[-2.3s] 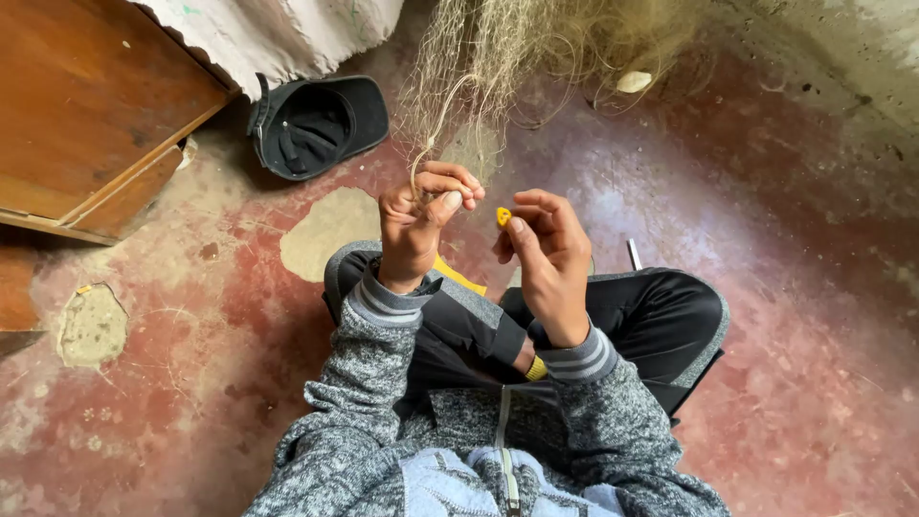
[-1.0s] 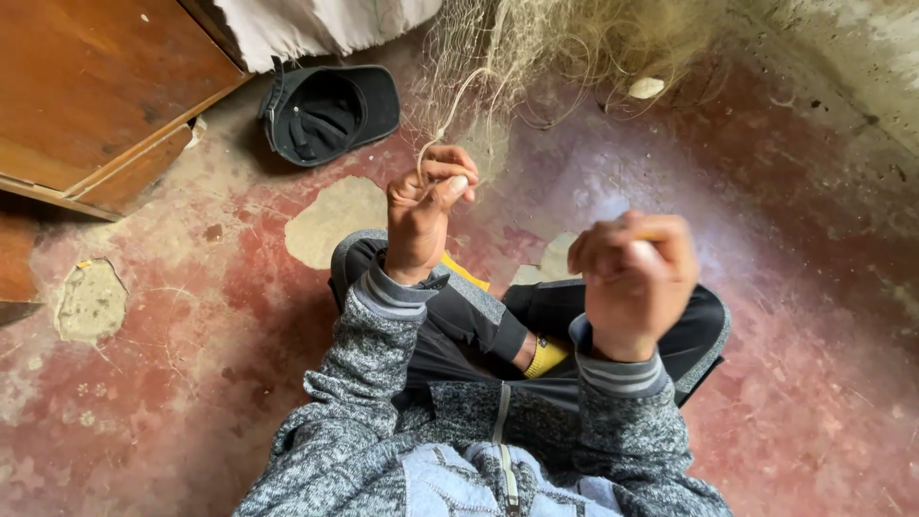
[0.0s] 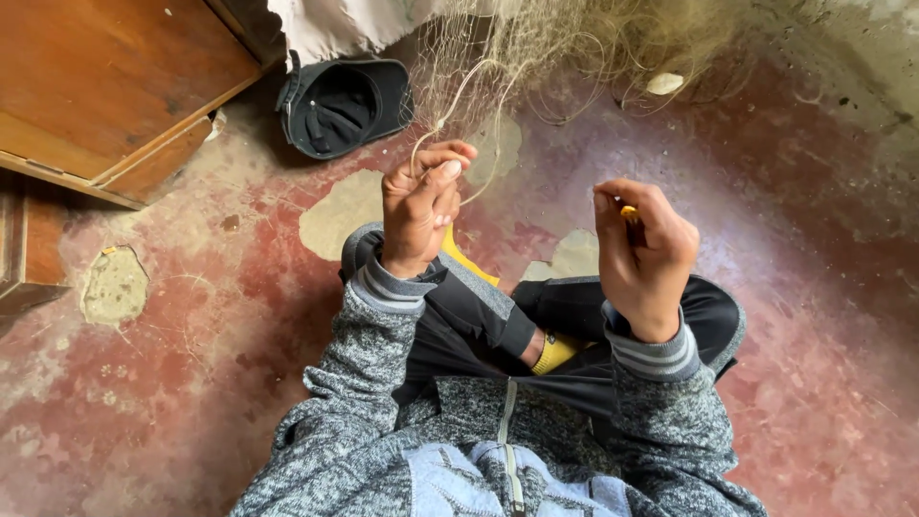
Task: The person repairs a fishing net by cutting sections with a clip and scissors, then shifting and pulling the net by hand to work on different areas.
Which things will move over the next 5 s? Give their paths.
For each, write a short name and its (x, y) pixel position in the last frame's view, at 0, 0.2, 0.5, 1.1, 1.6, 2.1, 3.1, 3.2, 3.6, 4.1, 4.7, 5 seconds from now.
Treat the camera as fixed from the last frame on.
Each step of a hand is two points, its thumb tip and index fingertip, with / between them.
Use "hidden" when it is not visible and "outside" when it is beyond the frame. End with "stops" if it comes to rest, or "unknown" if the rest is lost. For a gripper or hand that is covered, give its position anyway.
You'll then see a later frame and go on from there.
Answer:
yellow netting needle: (629, 214) (617, 237) (598, 272) (601, 184) (530, 141) (509, 152) (552, 161) (564, 159) (589, 168) (499, 141) (488, 142) (494, 151)
pale fishing net with edge cord: (524, 50) (523, 53) (522, 57) (523, 60) (514, 50) (500, 50) (508, 52) (506, 54) (502, 55) (500, 50) (409, 17) outside
left hand: (453, 166)/(462, 166) (456, 166)/(462, 159) (461, 164)/(464, 157) (463, 170)/(460, 158) (473, 176)/(467, 166) (463, 175)/(458, 164) (440, 170)/(433, 164) (433, 169)/(427, 162) (436, 177)/(436, 168) (425, 184)/(438, 170) (344, 144)/(344, 144) (365, 131)/(349, 141)
right hand: (608, 194)/(595, 193) (596, 216)/(584, 216) (570, 253)/(564, 251) (568, 166)/(562, 166) (494, 141)/(486, 139) (474, 156)/(469, 151) (521, 169)/(520, 168) (530, 174)/(531, 172) (564, 166)/(561, 166) (484, 122)/(463, 126) (460, 149)/(459, 159) (471, 151)/(475, 163)

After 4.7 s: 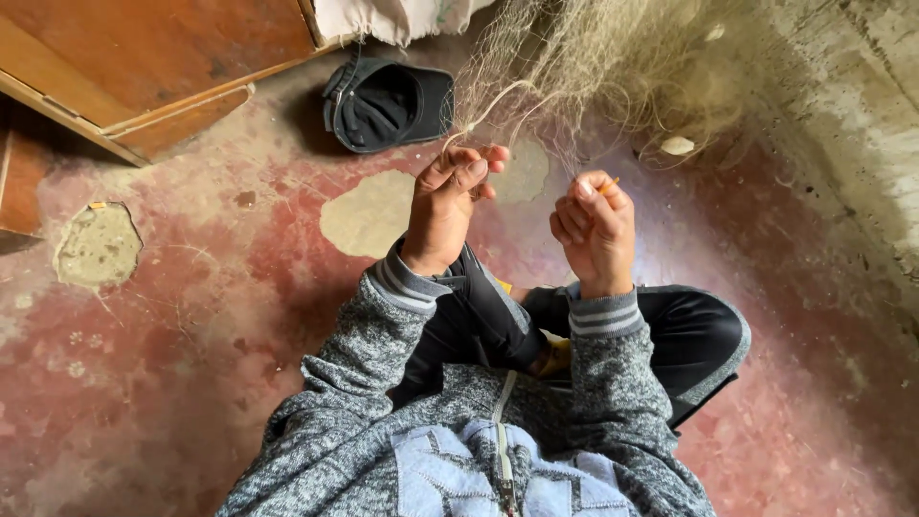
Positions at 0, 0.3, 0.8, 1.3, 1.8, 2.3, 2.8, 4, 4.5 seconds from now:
yellow netting needle: (609, 184) (607, 191) (706, 160) (691, 133) (659, 122) (752, 134) (754, 158) (609, 162) (644, 190)
pale fishing net with edge cord: (574, 65) (588, 50) (644, 61) (650, 60) (628, 53) (640, 68) (645, 69) (657, 65) (658, 64)
left hand: (481, 164)/(481, 164) (509, 156)/(488, 162) (574, 176)/(556, 175) (571, 189)/(581, 182) (556, 181)/(563, 187) (560, 179)/(571, 192) (559, 182)/(569, 186) stops
right hand: (581, 185)/(573, 193) (587, 188)/(583, 197) (674, 160)/(676, 130) (665, 131)/(664, 102) (631, 113)/(632, 96) (726, 118)/(727, 112) (731, 142)/(733, 129) (613, 170)/(608, 162) (647, 192)/(642, 185)

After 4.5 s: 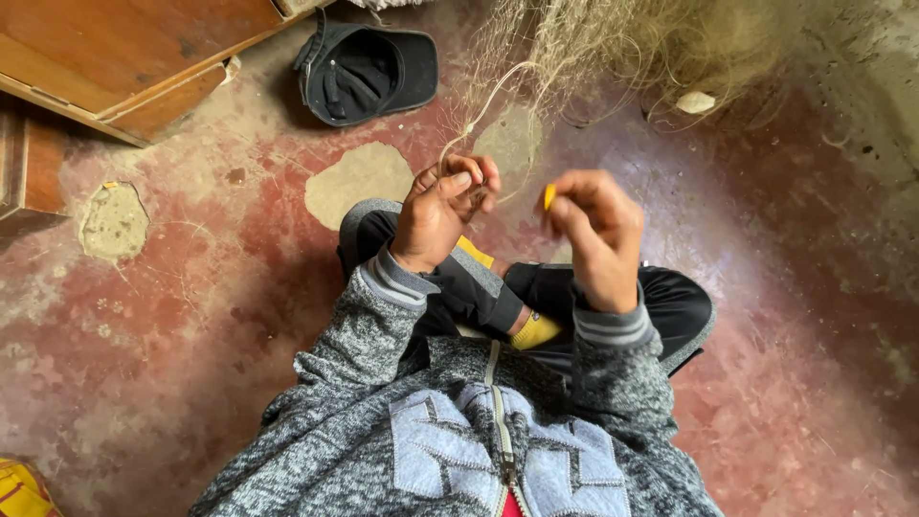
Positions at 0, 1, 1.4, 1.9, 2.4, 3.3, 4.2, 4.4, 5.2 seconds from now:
yellow netting needle: (550, 197) (520, 169) (500, 184) (401, 400) (675, 208) (484, 315) (520, 208) (517, 218) (534, 209)
pale fishing net with edge cord: (574, 47) (574, 47) (583, 46) (584, 57) (580, 58) (579, 60) (595, 34) (596, 34) (604, 53)
left hand: (467, 178)/(476, 183) (478, 180)/(486, 182) (491, 188)/(501, 186) (489, 171)/(496, 170) (481, 178)/(493, 182) (487, 180)/(498, 179) (489, 197)/(500, 194) (488, 196)/(499, 196) (503, 209)/(511, 206)
right hand: (553, 199)/(549, 191) (530, 175)/(528, 174) (514, 181)/(507, 169) (408, 391)/(384, 400) (687, 225)/(671, 199) (498, 313)/(484, 311) (532, 213)/(525, 203) (531, 223)/(525, 215) (548, 218)/(561, 183)

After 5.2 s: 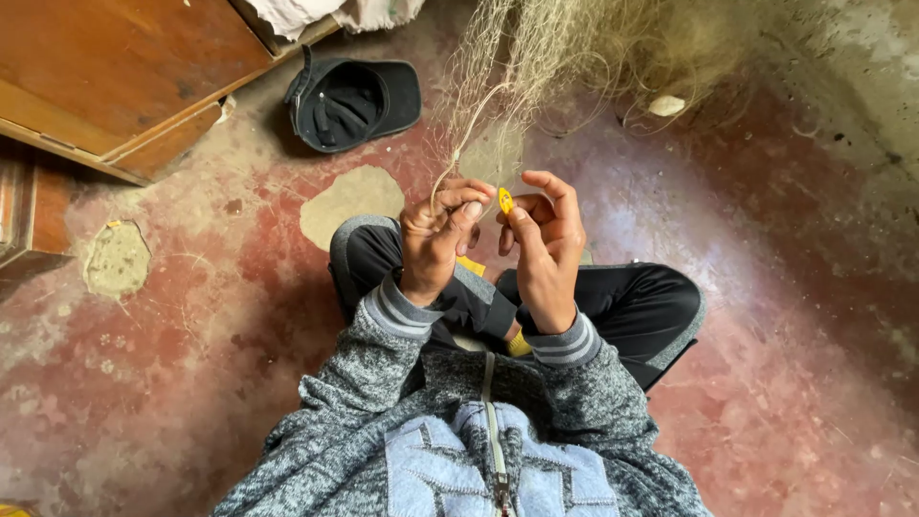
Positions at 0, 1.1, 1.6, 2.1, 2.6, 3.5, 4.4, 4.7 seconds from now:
yellow netting needle: (505, 203) (508, 249) (531, 246) (657, 220) (620, 248) (517, 207) (541, 202) (522, 223)
pale fishing net with edge cord: (553, 55) (552, 71) (546, 74) (524, 79) (536, 79) (522, 76) (519, 82) (514, 89)
left hand: (477, 205)/(484, 202) (470, 201)/(478, 202) (465, 203)/(473, 202) (451, 201)/(465, 200) (437, 198)/(447, 197) (446, 207)/(454, 205) stops
right hand: (519, 210)/(528, 176) (532, 251)/(520, 249) (543, 250)/(545, 235) (654, 229)/(646, 210) (623, 254)/(622, 245) (496, 214)/(492, 198) (500, 197)/(498, 193) (483, 214)/(478, 202)

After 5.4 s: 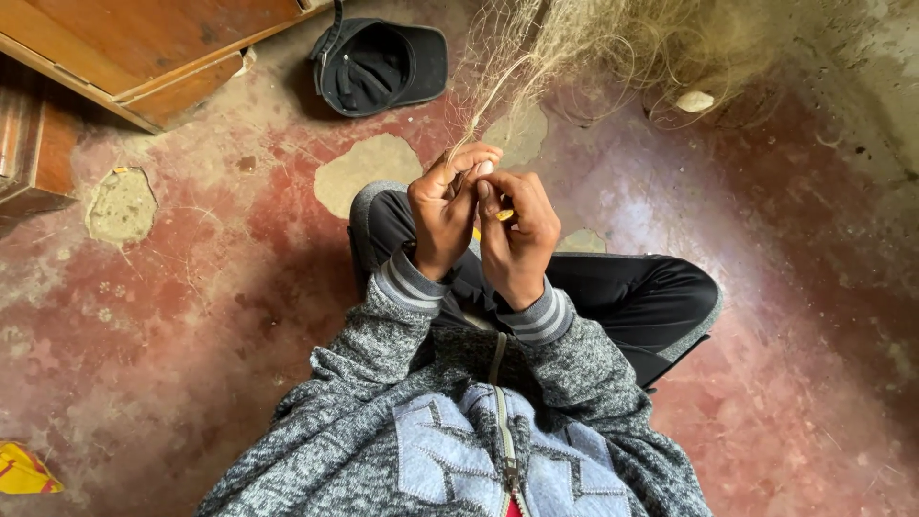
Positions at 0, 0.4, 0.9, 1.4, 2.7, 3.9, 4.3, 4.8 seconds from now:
yellow netting needle: (504, 214) (541, 218) (570, 228) (584, 223) (596, 184) (593, 224) (590, 262) (657, 262)
pale fishing net with edge cord: (572, 47) (581, 55) (588, 58) (580, 54) (578, 47) (572, 71) stops
left hand: (486, 165)/(494, 160) (508, 171)/(507, 169) (508, 163)/(507, 166) (494, 153)/(477, 165) (508, 166)/(475, 170) (528, 195)/(489, 193) (502, 174)/(465, 176) (482, 168)/(450, 169)
right hand: (467, 185)/(475, 177) (504, 191)/(503, 194) (537, 194)/(531, 199) (553, 187)/(549, 192) (543, 169)/(537, 172) (540, 212)/(534, 212) (539, 245)/(532, 216) (593, 229)/(578, 229)

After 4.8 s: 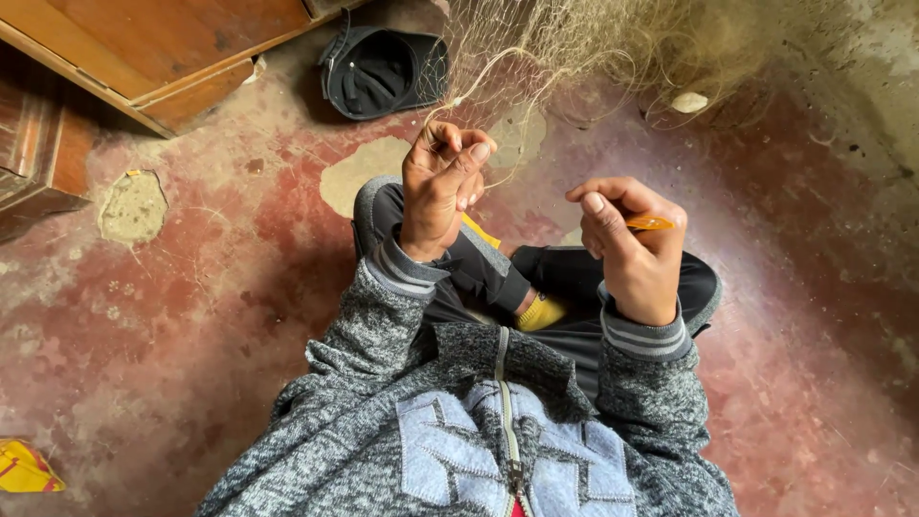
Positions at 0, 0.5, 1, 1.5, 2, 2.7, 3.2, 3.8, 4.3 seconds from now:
yellow netting needle: (648, 224) (652, 216) (618, 177) (647, 185) (579, 285) (647, 278) (664, 245) (647, 229) (664, 239)
pale fishing net with edge cord: (560, 46) (554, 43) (543, 42) (544, 42) (548, 38) (548, 37) (547, 35) (534, 30) (533, 35)
left hand: (482, 145)/(451, 148) (456, 132)/(433, 142) (428, 120)/(409, 128) (436, 124)/(416, 133) (438, 120)/(420, 130) (454, 129)/(429, 142) (452, 135)/(429, 147) (412, 133)/(411, 139) (446, 150)/(428, 149)
right hand: (587, 195)/(573, 198) (591, 179)/(576, 183) (581, 138)/(568, 146) (609, 137)/(594, 146) (549, 250)/(527, 241) (588, 244)/(575, 236) (612, 215)/(603, 204) (595, 205)/(587, 195) (604, 212)/(593, 203)

